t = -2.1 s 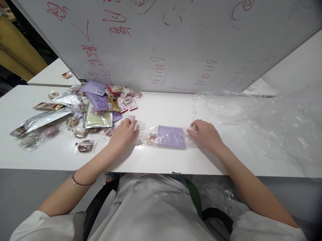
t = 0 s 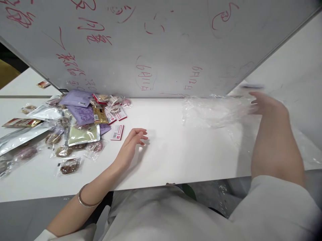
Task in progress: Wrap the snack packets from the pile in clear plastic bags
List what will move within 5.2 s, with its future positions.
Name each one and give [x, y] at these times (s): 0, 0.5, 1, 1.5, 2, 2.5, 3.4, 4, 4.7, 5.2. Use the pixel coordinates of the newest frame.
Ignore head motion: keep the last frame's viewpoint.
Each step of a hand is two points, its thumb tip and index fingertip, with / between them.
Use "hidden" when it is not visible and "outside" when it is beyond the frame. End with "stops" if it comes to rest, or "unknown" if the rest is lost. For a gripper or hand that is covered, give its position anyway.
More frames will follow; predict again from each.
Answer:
clear plastic bag: [216, 111] [188, 122] [152, 154] [163, 153] [159, 151] [158, 152] [153, 152] [155, 151] stops
pair of purple snack packets: [79, 106] [79, 106] [79, 106] [79, 106] [79, 106] [79, 106] [79, 106] [77, 103] [77, 102] [90, 99]
left hand: [141, 132]/[146, 133] [147, 141]/[151, 140] [137, 127]/[132, 123] [142, 133]/[138, 134] [135, 129]/[131, 122] [128, 127]/[119, 124] [126, 109]/[131, 101] [93, 121]/[97, 105] [86, 103]/[86, 99] [94, 114]/[95, 103]

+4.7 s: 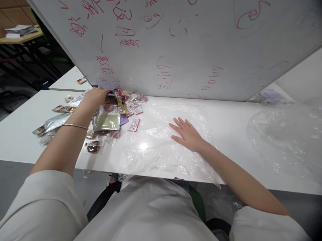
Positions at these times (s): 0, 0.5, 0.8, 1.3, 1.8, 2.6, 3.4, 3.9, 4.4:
clear plastic bag: [169, 142] [167, 143] [174, 142] [174, 142] [174, 142] [174, 142] [176, 135] [174, 129] [177, 126]
pair of purple snack packets: [105, 94] [119, 89] [174, 137] [177, 140] [177, 145] [175, 142] [176, 138] [177, 135] [177, 133]
left hand: [112, 95]/[111, 93] [121, 100]/[121, 93] [171, 131]/[173, 134] [168, 139]/[165, 128] [177, 160]/[184, 131] [162, 157]/[168, 151] [151, 149]/[158, 148] [148, 120]/[147, 122] [156, 132]/[163, 120]
right hand: [172, 137]/[168, 124] [177, 131]/[174, 117] [184, 134]/[177, 127] [181, 135]/[184, 136] [179, 154]/[171, 136] [186, 162]/[182, 151] [202, 161]/[188, 157] [200, 129]/[204, 131] [207, 128]/[213, 114]

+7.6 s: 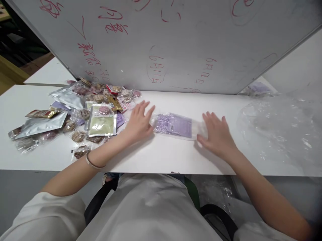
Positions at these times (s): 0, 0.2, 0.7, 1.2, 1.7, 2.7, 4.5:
clear plastic bag: [174, 125] [174, 123] [179, 109] [175, 105] [169, 109] [170, 113] [256, 89]
pair of purple snack packets: [174, 125] [174, 123] [179, 109] [175, 105] [169, 109] [170, 113] [256, 89]
clear plastic bag: [278, 129] [278, 129] [278, 129] [278, 129] [278, 129] [278, 129] [289, 127]
left hand: [150, 124]/[155, 108] [152, 129]/[154, 116] [155, 116]/[155, 100] unknown
right hand: [197, 133]/[200, 116] [194, 138]/[191, 120] [202, 110]/[203, 98] [195, 98]/[189, 93] [182, 110]/[183, 98] [173, 111]/[167, 108] [250, 102]/[254, 107]

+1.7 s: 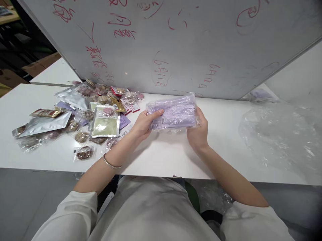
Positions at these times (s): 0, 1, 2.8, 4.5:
clear plastic bag: [173, 113] [173, 117] [258, 96] [258, 96]
pair of purple snack packets: [173, 113] [173, 117] [258, 96] [258, 96]
clear plastic bag: [279, 136] [279, 136] [293, 134] [165, 150]
left hand: [164, 111]/[163, 110] [176, 133]/[178, 113] [169, 124]/[173, 110] [156, 122]/[164, 124]
right hand: [186, 114]/[187, 103] [177, 115]/[171, 111] [252, 108]/[256, 113] [183, 115]/[165, 126]

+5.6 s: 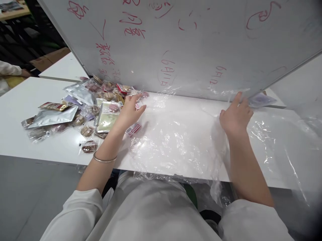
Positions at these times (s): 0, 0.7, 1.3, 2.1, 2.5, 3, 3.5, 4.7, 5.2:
green packet with silver back: [108, 118] [110, 116] [178, 136] [175, 145] [175, 144] [178, 144] [177, 140] stops
small red and white packet: [134, 129] [134, 129] [134, 129] [135, 126] [127, 104] [176, 145] [170, 141] [174, 142] [174, 142]
round pink snack in clear wrapper: [117, 140] [117, 140] [117, 140] [117, 140] [117, 140] [117, 140] [120, 139] [191, 143] [191, 143]
left hand: [145, 106]/[143, 96] [117, 123]/[111, 112] [162, 148]/[171, 140] [138, 132]/[135, 122] [130, 107]/[130, 106] [176, 147]/[173, 136] [128, 139]/[119, 134] [136, 148]/[146, 147] [141, 133]/[142, 134]
right hand: [220, 104]/[239, 90] [175, 140]/[177, 123] [179, 152]/[161, 146] [191, 152]/[176, 144] [192, 151]/[178, 143] [180, 155]/[179, 139] [175, 151]/[166, 141] [205, 166]/[196, 158] [214, 153]/[207, 149]

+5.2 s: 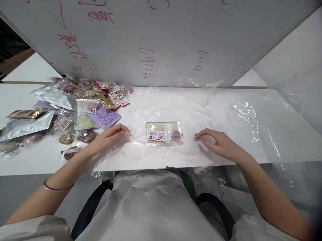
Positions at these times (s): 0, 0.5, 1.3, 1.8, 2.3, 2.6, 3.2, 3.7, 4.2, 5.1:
clear plastic bag: [166, 131] [168, 127] [168, 119] [167, 118] [167, 121] [166, 119] [164, 120] [165, 119] [164, 118] [163, 123]
green packet with silver back: [164, 133] [164, 133] [164, 128] [162, 128] [167, 130] [166, 127] [164, 127] [165, 126] [163, 122] [163, 125]
small red and white packet: [157, 136] [157, 136] [157, 130] [155, 130] [162, 133] [160, 128] hidden hidden [156, 128] hidden
round pink snack in clear wrapper: [176, 136] [176, 136] [175, 128] [173, 130] [178, 129] [179, 125] hidden hidden [174, 126] hidden
left hand: [126, 132]/[129, 133] [124, 149]/[132, 150] [120, 122]/[118, 131] [127, 125]/[128, 118] [125, 129]/[132, 132] [124, 125]/[123, 130] [125, 122]/[124, 124] [130, 128]/[135, 128] [131, 117]/[134, 116] [136, 117]/[138, 116]
right hand: [202, 142]/[195, 138] [201, 138]/[197, 136] [202, 120]/[201, 129] [195, 141]/[189, 127] [201, 127]/[197, 132] [199, 123]/[198, 128] [191, 119]/[190, 122] [198, 128]/[190, 128] [194, 118]/[192, 117] [194, 119]/[192, 116]

